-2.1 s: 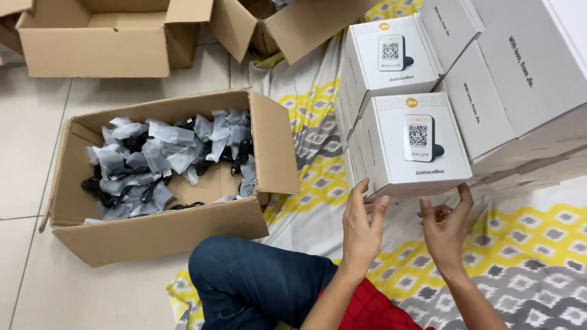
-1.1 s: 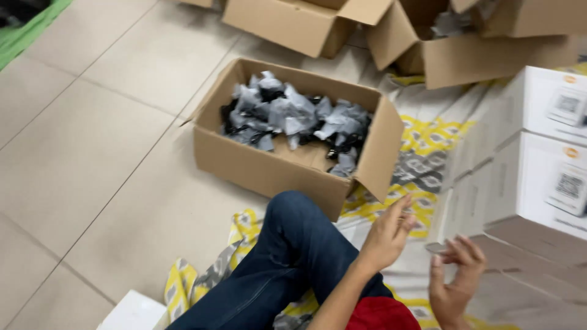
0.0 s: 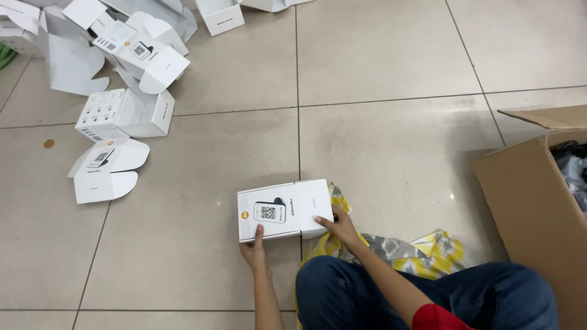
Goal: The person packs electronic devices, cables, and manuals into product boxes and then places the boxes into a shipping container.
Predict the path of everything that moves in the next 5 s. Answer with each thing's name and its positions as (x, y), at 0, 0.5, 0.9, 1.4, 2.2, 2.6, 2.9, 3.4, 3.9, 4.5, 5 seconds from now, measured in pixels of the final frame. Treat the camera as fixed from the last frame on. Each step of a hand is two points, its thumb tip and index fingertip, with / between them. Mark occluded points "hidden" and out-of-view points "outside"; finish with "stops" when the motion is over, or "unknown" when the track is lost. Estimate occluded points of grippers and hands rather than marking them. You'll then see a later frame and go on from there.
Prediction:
white JioVoiceBox product box: (280, 211) (340, 196) (400, 235) (412, 221) (428, 258) (419, 236) (419, 240) (414, 237) (407, 228) stops
left hand: (263, 226)/(243, 236) (299, 190)/(287, 181) (380, 222)/(366, 208) (379, 254)/(395, 235) (414, 235)/(415, 227) (407, 213)/(399, 185) (403, 228)/(399, 206) (409, 243)/(401, 216) (403, 251)/(395, 241) (413, 249)/(397, 242) (414, 249)/(400, 247)
right hand: (317, 218)/(319, 208) (366, 235)/(362, 227) (393, 273)/(380, 268) (407, 254)/(387, 246) (390, 282)/(390, 250) (408, 274)/(396, 243) (408, 276)/(402, 244) (401, 276)/(399, 250) (395, 273)/(400, 273) (392, 274)/(396, 268) (392, 274)/(396, 269)

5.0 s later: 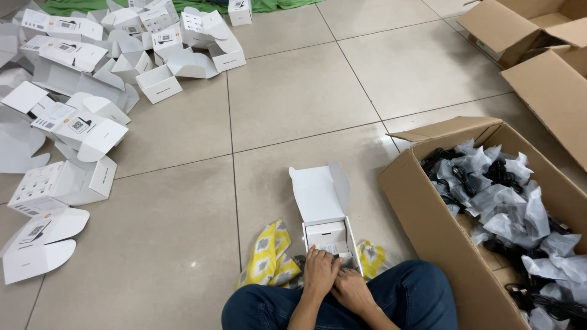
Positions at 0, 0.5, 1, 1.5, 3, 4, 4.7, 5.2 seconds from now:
white JioVoiceBox product box: (329, 241) (330, 241) (329, 241) (326, 241) (328, 256) stops
coiled black cable: hidden hidden hidden hidden hidden hidden (442, 258) (484, 226)
left hand: (341, 258)/(332, 260) (341, 257)/(331, 260) (340, 259)/(331, 260) (338, 258)/(328, 260) (505, 273)/(487, 272) (442, 221)/(438, 216) (449, 254)/(450, 248) (500, 239)/(491, 219)
right hand: (330, 288)/(334, 282) (331, 287)/(335, 282) (329, 288)/(333, 281) (327, 288)/(332, 284) (473, 278)/(479, 261) (446, 289)/(446, 274) (445, 295)/(444, 280) (455, 283)/(456, 277)

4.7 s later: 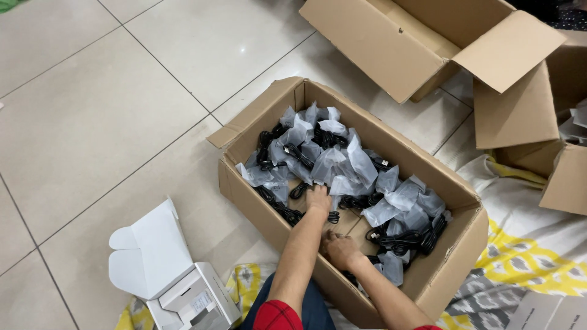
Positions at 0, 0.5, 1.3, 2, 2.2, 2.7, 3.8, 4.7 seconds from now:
white JioVoiceBox product box: (190, 298) (190, 298) (190, 298) (202, 286) stops
coiled black cable: (323, 209) (325, 185) (229, 309) outside outside outside (218, 280) (218, 280)
adapter in translucent wrapper: hidden hidden hidden (242, 297) (253, 285) (251, 297) (242, 311) (203, 310)
left hand: (325, 206)/(324, 198) (333, 203)/(320, 186) outside/(213, 324) outside outside outside outside outside/(188, 316)
right hand: (327, 253)/(324, 237) (330, 240)/(330, 231) outside (235, 275)/(240, 287) (250, 266)/(240, 275) (243, 276)/(236, 284) (239, 289)/(230, 287) (210, 323)/(212, 298)

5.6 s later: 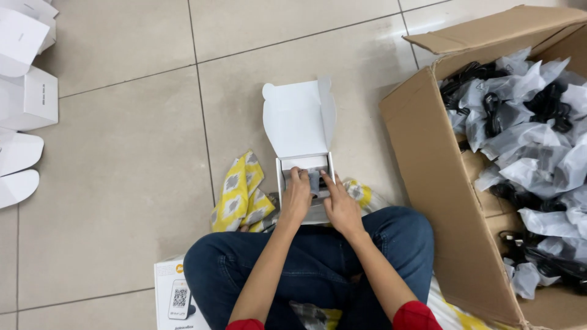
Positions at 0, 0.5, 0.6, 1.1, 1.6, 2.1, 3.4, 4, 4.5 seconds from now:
white JioVoiceBox product box: (306, 182) (304, 179) (304, 180) (304, 184) (301, 189) (302, 187) (307, 183) (274, 212) (300, 188)
left hand: (311, 192)/(305, 173) (307, 187)/(298, 164) (306, 190)/(295, 161) (305, 194)/(300, 191) (303, 192)/(293, 175) (281, 145)/(264, 130) (290, 204)/(272, 183) (260, 212)/(247, 230) (289, 211)/(270, 205)
right hand: (329, 199)/(324, 172) (327, 203)/(333, 168) (326, 201)/(333, 167) (312, 212)/(337, 172) (323, 210)/(329, 176) (320, 204)/(325, 170) (330, 191)/(332, 181) (336, 172)/(347, 148) (298, 209)/(331, 177)

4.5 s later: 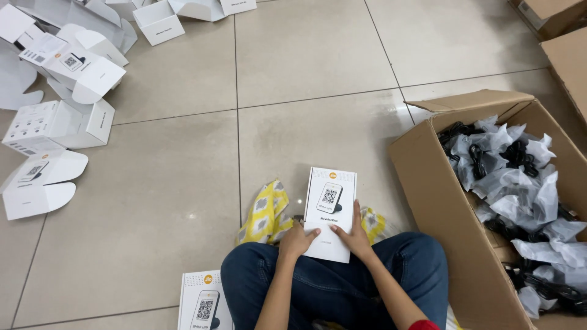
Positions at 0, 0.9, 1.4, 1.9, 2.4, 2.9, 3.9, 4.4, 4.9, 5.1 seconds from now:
white JioVoiceBox product box: (329, 211) (331, 211) (332, 203) (331, 198) (339, 197) outside outside hidden hidden hidden
white JioVoiceBox product box: (205, 303) (205, 303) (205, 303) (205, 303) (205, 303) (205, 303) (205, 303) (205, 303) (229, 326) outside
left hand: (320, 231)/(299, 228) (326, 246)/(311, 214) (327, 233)/(305, 214) (324, 228)/(307, 215) (319, 215)/(306, 206) outside outside (346, 229)/(342, 218) outside outside
right hand: (330, 228)/(357, 202) (336, 238)/(351, 222) (343, 229)/(353, 219) (352, 224)/(354, 219) (364, 227)/(365, 219) outside unknown

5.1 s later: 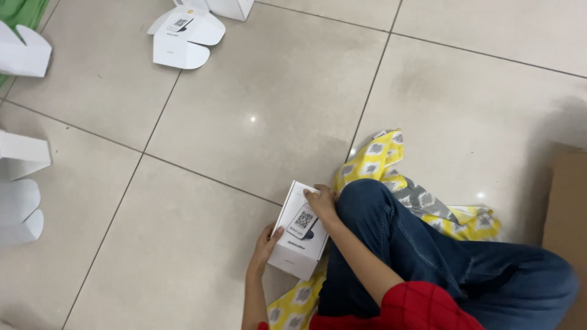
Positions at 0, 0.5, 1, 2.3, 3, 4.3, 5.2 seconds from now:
white JioVoiceBox product box: (301, 229) (340, 117) (467, 199) (484, 198) (493, 197) (491, 194) (505, 195)
left hand: (281, 227)/(275, 219) (325, 148)/(306, 128) (464, 201)/(432, 196) outside (481, 202)/(506, 178) (469, 205)/(476, 201) outside
right hand: (305, 192)/(321, 183) (433, 165)/(429, 152) (469, 233)/(459, 225) (452, 230)/(477, 213) (463, 230)/(478, 220) (457, 229)/(469, 228) (579, 325)/outside

